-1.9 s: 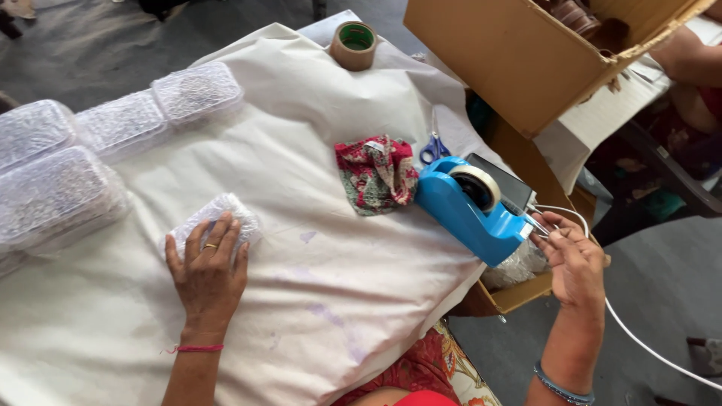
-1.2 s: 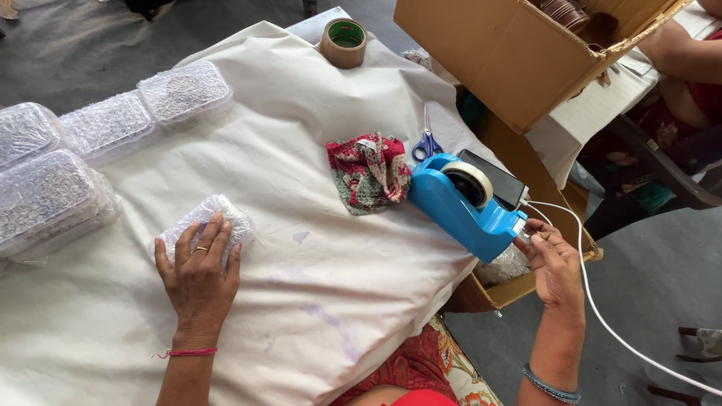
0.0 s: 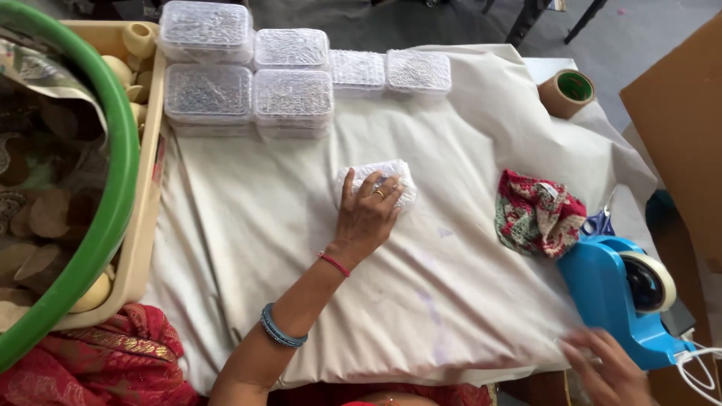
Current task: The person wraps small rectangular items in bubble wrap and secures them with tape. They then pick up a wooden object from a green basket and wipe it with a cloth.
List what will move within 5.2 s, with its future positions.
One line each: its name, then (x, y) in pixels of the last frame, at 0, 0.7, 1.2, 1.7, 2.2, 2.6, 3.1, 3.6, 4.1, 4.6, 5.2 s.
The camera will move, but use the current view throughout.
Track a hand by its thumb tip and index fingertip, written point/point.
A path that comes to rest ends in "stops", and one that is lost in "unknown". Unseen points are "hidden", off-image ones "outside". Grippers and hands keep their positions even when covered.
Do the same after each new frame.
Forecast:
bubble-wrapped clear plastic box: (377, 186) (379, 186) (381, 185) (379, 184) (378, 183) (379, 183) (387, 184) (392, 188) (386, 188) (387, 183) (386, 181)
left hand: (398, 208)/(401, 188) (400, 205)/(398, 189) (400, 206)/(400, 187) (402, 204)/(399, 188) (400, 206)/(401, 186) (401, 207)/(401, 187) (401, 207)/(400, 190) (397, 196)/(389, 175) (364, 176)/(354, 163) (354, 164)/(348, 171) (359, 177)/(342, 151)
right hand: (571, 351)/(565, 341) (399, 170)/(405, 172) (400, 174)/(406, 176) (406, 174)/(410, 174) (408, 171)/(421, 156) (424, 174)/(431, 158) (403, 175)/(414, 160) (431, 169)/(426, 174) (433, 182)/(423, 178) (417, 186)/(426, 164) (419, 185)/(423, 159)

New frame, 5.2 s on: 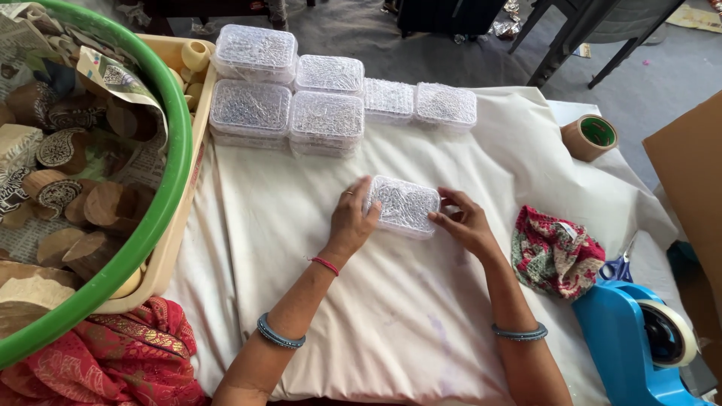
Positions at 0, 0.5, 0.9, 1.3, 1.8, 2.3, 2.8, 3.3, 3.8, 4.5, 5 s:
bubble-wrapped clear plastic box: (402, 206) (403, 206) (411, 210) (408, 217) (403, 210) (396, 201) (401, 211) (381, 97) (341, 66) (334, 67) (334, 67)
left hand: (377, 200)/(363, 174) (378, 201)/(370, 180) (384, 202)/(375, 184) (386, 204)/(370, 182) (380, 199)/(366, 174) (372, 189)/(359, 174) (381, 194)/(384, 189) (370, 182)/(377, 191) (375, 189)/(383, 189) (379, 194)/(386, 191) (390, 206)/(391, 201)
right hand: (433, 212)/(439, 189) (431, 213)/(434, 205) (441, 209)/(441, 195) (433, 219)/(432, 205) (426, 216)/(422, 208) (413, 231)/(431, 187) (409, 248)/(412, 184) (385, 129)/(399, 72) (346, 89)/(355, 43) (418, 181)/(419, 152) (577, 240)/(586, 220)

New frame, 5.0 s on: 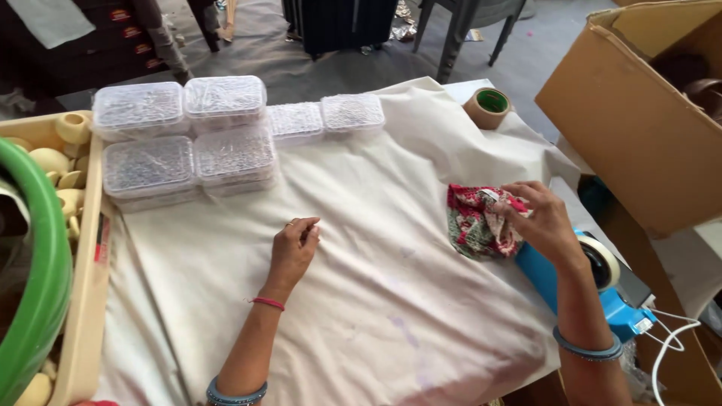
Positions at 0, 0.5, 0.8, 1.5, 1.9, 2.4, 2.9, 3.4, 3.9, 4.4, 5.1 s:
red and green patterned cloth: (485, 220) (471, 211) (457, 177) (459, 160) (462, 157) (462, 160) (462, 162) (461, 164) (458, 160) (378, 210) (361, 218)
carved paisley wooden block: outside outside outside outside hidden hidden hidden outside (347, 223) (364, 225) (358, 230)
left hand: (317, 227)/(318, 221) (323, 229)/(323, 222) (323, 230)/(325, 224) (302, 361)/(304, 322) outside outside outside outside (353, 239)/(332, 223) (372, 245)/(355, 211) (374, 240)/(355, 219)
right hand: (494, 210)/(498, 189) (484, 210)/(473, 193) (443, 178)/(445, 160) (458, 159)/(469, 150) (458, 161)/(470, 149) (460, 161)/(472, 149) (459, 163)/(472, 151) (453, 159)/(466, 145) (449, 156)/(457, 147) (379, 227)/(376, 198) (367, 216)/(361, 206)

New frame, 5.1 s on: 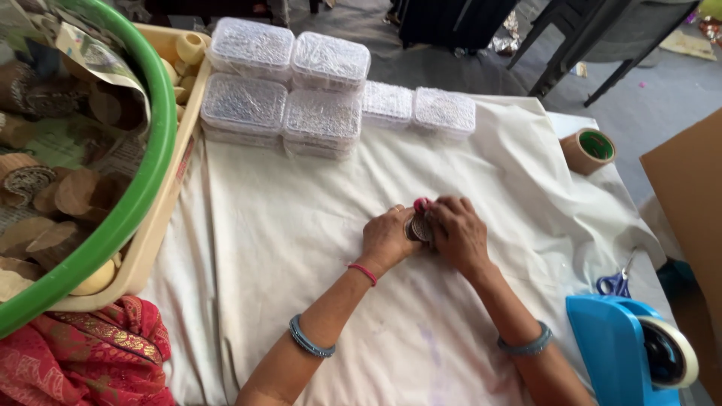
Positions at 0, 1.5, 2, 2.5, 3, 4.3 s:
red and green patterned cloth: (426, 217) (428, 219) (431, 219) (427, 222) (426, 221) (444, 234)
carved paisley wooden block: (416, 228) (417, 227) (420, 226) (419, 227) (418, 220) (409, 204)
left hand: (431, 242)/(418, 216) (425, 236)/(424, 202) (431, 239)/(429, 200) (432, 240)/(428, 203) (428, 239)/(426, 202) (421, 211)/(408, 192)
right hand: (433, 217)/(430, 205) (439, 232)/(430, 210) (443, 230)/(436, 215) (443, 236)/(432, 220) (443, 236)/(429, 222) (446, 224)/(443, 214)

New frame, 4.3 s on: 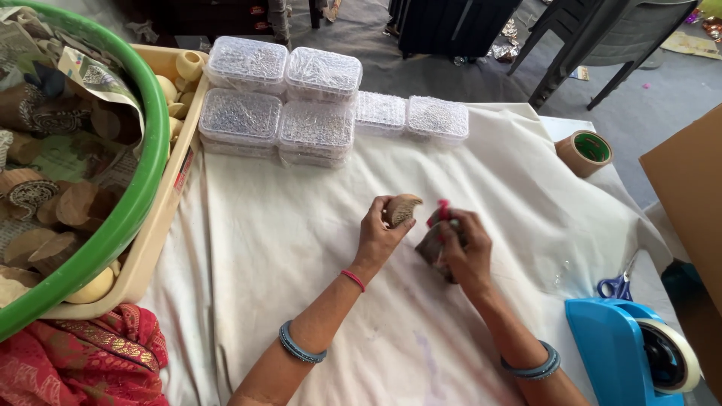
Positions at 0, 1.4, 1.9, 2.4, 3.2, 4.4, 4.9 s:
red and green patterned cloth: (438, 239) (430, 242) (432, 243) (428, 239) (426, 240) (422, 232) (430, 228)
carved paisley wooden block: (402, 210) (414, 224) (418, 220) (412, 219) (419, 214) (413, 217) (415, 222)
left hand: (413, 217)/(400, 198) (414, 231)/(417, 213) (424, 232)/(409, 219) (415, 228)/(411, 217) (406, 209)/(421, 200) (395, 207)/(416, 200) (404, 212)/(426, 207)
right hand: (439, 228)/(437, 219) (438, 228)/(434, 209) (432, 228)/(434, 208) (428, 234)/(422, 213) (429, 239)/(431, 219) (423, 246)/(413, 230) (435, 236)/(428, 220)

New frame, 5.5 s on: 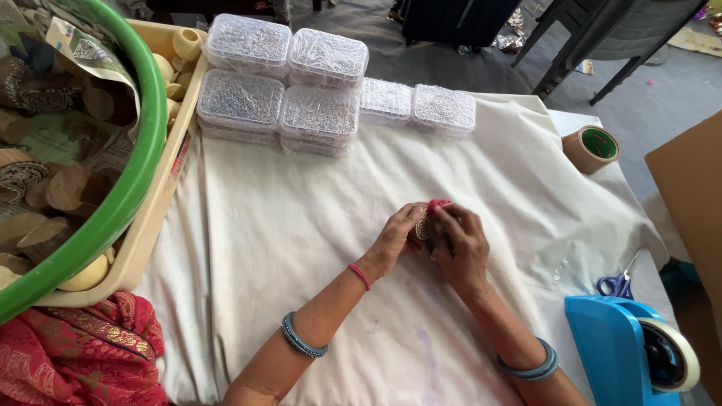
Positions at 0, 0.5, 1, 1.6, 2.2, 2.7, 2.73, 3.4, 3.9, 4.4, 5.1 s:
red and green patterned cloth: (437, 222) (436, 230) (433, 220) (437, 239) (439, 245) (420, 241) (420, 240) (431, 234) (434, 234) (438, 229) (445, 238)
carved paisley wooden block: (423, 224) (409, 215) (404, 214) (404, 211) (426, 232) (402, 212) (402, 212) (407, 217) (415, 219) (419, 219) (416, 210)
left hand: (420, 208)/(436, 208) (396, 197)/(409, 206) (394, 199)/(413, 205) (388, 195)/(402, 203) (431, 218)/(427, 218) (389, 200)/(403, 201) (390, 200)/(404, 203) (387, 191)/(409, 206) (412, 205)/(417, 199) (411, 204)/(403, 209) (425, 214)/(415, 202)
right hand: (440, 224)/(439, 205) (442, 228)/(441, 212) (424, 238)/(419, 215) (438, 233)/(436, 213) (439, 219)/(445, 216) (422, 254)/(414, 237) (424, 251)/(417, 234) (428, 234)/(429, 211) (420, 239)/(429, 207) (417, 239)/(440, 205) (452, 215)/(454, 211)

